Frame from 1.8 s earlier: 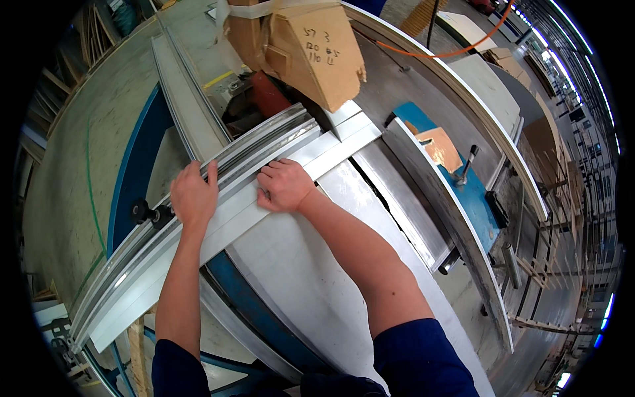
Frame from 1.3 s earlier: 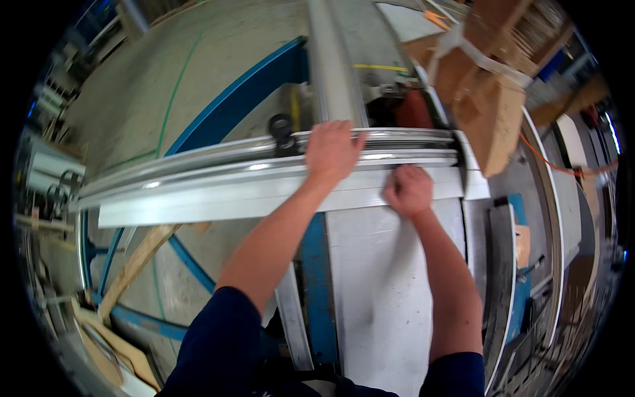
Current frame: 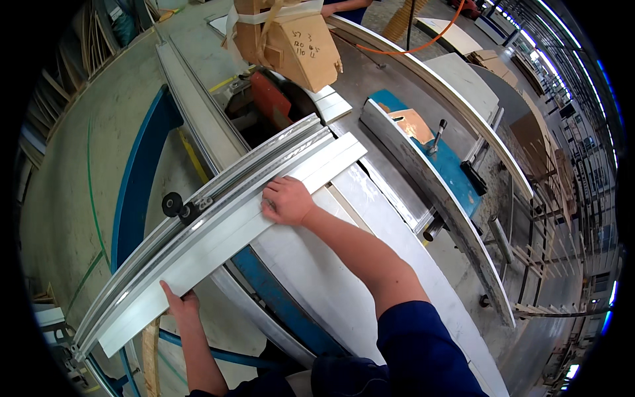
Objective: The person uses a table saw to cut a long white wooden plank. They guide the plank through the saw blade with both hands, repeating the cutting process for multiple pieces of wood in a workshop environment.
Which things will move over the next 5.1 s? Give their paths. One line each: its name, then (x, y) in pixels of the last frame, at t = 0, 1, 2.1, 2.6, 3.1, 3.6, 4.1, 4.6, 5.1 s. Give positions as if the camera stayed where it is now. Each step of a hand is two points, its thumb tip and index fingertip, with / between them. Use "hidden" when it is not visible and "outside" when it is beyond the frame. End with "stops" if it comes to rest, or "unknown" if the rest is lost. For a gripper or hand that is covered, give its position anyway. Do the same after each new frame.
long white wooden planks: (233, 230) (250, 215) (235, 183) (193, 206) (196, 226) (175, 230) (200, 208) (215, 197) (222, 191)
sliding saw table with aluminium crosscut fence: (218, 195) (218, 195) (210, 158) (185, 168) (193, 175) (187, 164) stops
left hand: (160, 280)/(167, 274) (181, 273)/(192, 270) (219, 139)/(208, 146) (218, 131)/(207, 137) (229, 144)/(216, 141) (155, 238)/(169, 243) (150, 242)/(161, 238) (161, 232)/(174, 231) (151, 242)/(161, 243)
right hand: (268, 202)/(274, 199) (283, 186)/(290, 182) (262, 159)/(269, 155) (263, 147)/(266, 144) (285, 148)/(286, 143) (290, 141)/(292, 137) (230, 176)/(234, 173) (249, 162)/(253, 159) (250, 160)/(253, 157)

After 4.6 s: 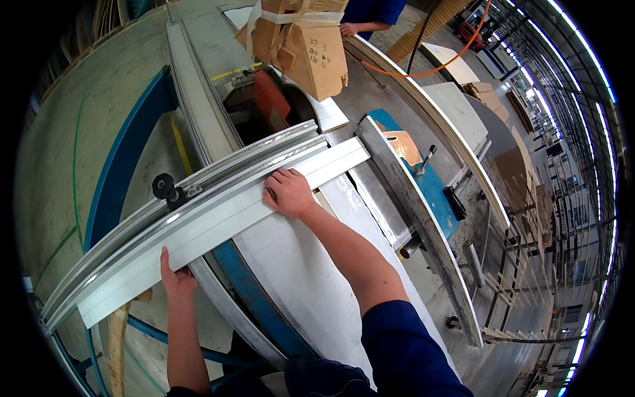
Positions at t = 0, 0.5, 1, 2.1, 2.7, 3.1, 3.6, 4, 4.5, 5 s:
long white wooden planks: (228, 218) (234, 212) (236, 210) (239, 179) (214, 178) (188, 213) (214, 219) (233, 209) (240, 200) (250, 198)
sliding saw table with aluminium crosscut fence: (203, 186) (203, 186) (203, 186) (209, 157) (189, 151) (188, 167) (205, 177) stops
left hand: (165, 245)/(176, 244) (151, 254)/(159, 253) (152, 256)/(163, 253) (223, 132)/(210, 137) (219, 118)/(208, 125) (227, 136)/(213, 135) (130, 272)/(137, 268) (145, 253)/(153, 250) (150, 249)/(160, 247) (193, 236)/(193, 238)
right hand: (268, 190)/(273, 188) (269, 189)/(274, 186) (273, 187)/(279, 183) (263, 161)/(270, 159) (261, 146)/(265, 143) (271, 160)/(275, 156) (276, 180)/(281, 177) (259, 190)/(264, 186) (265, 185)/(271, 181) (273, 180)/(281, 177)

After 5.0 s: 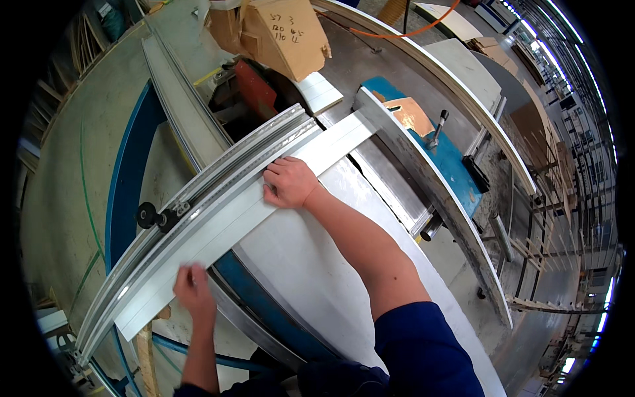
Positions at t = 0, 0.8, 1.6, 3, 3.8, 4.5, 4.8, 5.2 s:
long white wooden planks: (246, 211) (230, 187) (207, 191) (243, 216) (250, 207) (250, 197) (244, 187) (226, 172)
sliding saw table with aluminium crosscut fence: (202, 194) (198, 166) (177, 170) (202, 193) (202, 193) (206, 180) (203, 172) (189, 157)
left hand: (195, 263)/(197, 264) (202, 143)/(192, 149) (197, 133)/(187, 139) (164, 272)/(173, 267) (185, 280)/(194, 288) (213, 160)/(199, 164) (208, 150)/(196, 156) (199, 134)/(188, 141)
right hand: (267, 187)/(276, 182) (252, 161)/(258, 157) (248, 148)/(252, 144) (256, 194)/(258, 189) (274, 180)/(283, 177) (269, 173)/(278, 170) (263, 163)/(270, 159) (251, 146)/(258, 143)

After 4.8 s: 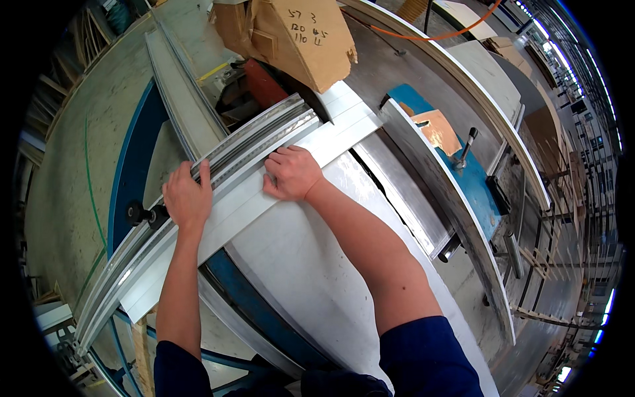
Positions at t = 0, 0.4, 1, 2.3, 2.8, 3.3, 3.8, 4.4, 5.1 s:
long white wooden planks: (246, 203) (227, 185) (220, 199) (257, 224) (262, 221) (267, 218) (267, 216) (248, 195) (224, 183)
sliding saw table with aluminium crosscut fence: (200, 185) (186, 166) (177, 180) (203, 209) (203, 209) (203, 209) (206, 202) (195, 180) (172, 167)
left hand: (205, 162)/(192, 167) (195, 142)/(183, 149) (199, 148)/(187, 151) (173, 280)/(188, 271) (171, 284)/(189, 272) (205, 259)/(201, 260) (218, 181)/(201, 182) (203, 158)/(191, 162) (195, 137)/(184, 143)
right hand: (268, 176)/(276, 172) (255, 156)/(263, 152) (263, 158)/(270, 155) (271, 208)/(279, 205) (286, 200)/(294, 194) (284, 198)/(292, 194) (282, 194)/(291, 192) (265, 171)/(274, 168) (256, 150)/(262, 145)

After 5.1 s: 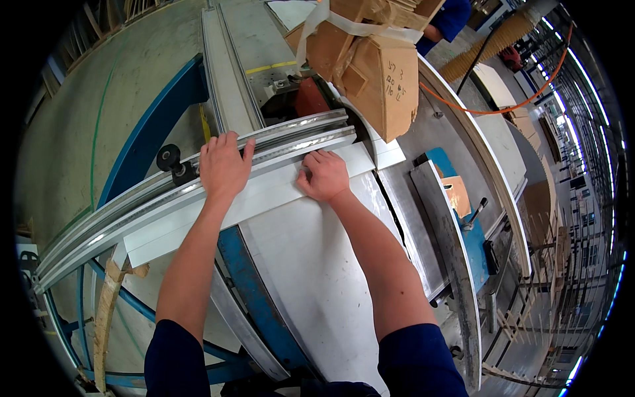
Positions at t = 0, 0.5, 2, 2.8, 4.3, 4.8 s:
long white wooden planks: (262, 194) (263, 229) (305, 233) (308, 236) (268, 188) (274, 216)
sliding saw table with aluminium crosscut fence: (215, 162) (216, 197) (240, 212) (240, 212) (214, 158) (217, 184)
left hand: (250, 141)/(234, 142) (257, 191)/(243, 176) (211, 292)/(178, 274) (262, 232)/(246, 209) (256, 137)/(238, 135) (264, 165)/(246, 158)
right hand: (302, 172)/(309, 170) (316, 201)/(321, 198) (333, 210)/(340, 214) (325, 221)/(335, 220) (304, 166)/(312, 165) (317, 191)/(325, 191)

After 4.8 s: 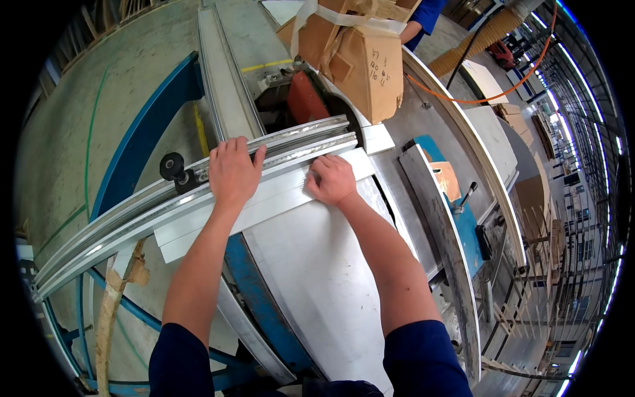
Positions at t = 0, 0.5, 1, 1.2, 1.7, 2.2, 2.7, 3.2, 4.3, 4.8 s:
long white wooden planks: (270, 198) (277, 226) (295, 220) (306, 216) (310, 215) (311, 216) (317, 209) (308, 197) (276, 171) (287, 205)
sliding saw table with aluminium crosscut fence: (215, 171) (230, 192) (230, 192) (230, 192) (230, 192) (230, 192) (231, 189) (230, 176) (214, 151) (217, 183)
left hand: (261, 148)/(244, 143) (205, 283)/(191, 263) (223, 275)/(206, 252) (241, 268)/(223, 244) (239, 271)/(227, 243) (250, 235)/(243, 211) (278, 175)/(257, 167) (271, 157)/(252, 153) (259, 125)/(241, 124) (268, 170)/(257, 154)
right hand: (311, 175)/(318, 174) (321, 201)/(328, 200) (307, 210)/(313, 208) (311, 206)/(315, 203) (316, 206)/(323, 203) (320, 204)/(329, 203) (319, 201)/(327, 202) (312, 186)/(321, 186) (301, 157)/(307, 155) (316, 188)/(323, 185)

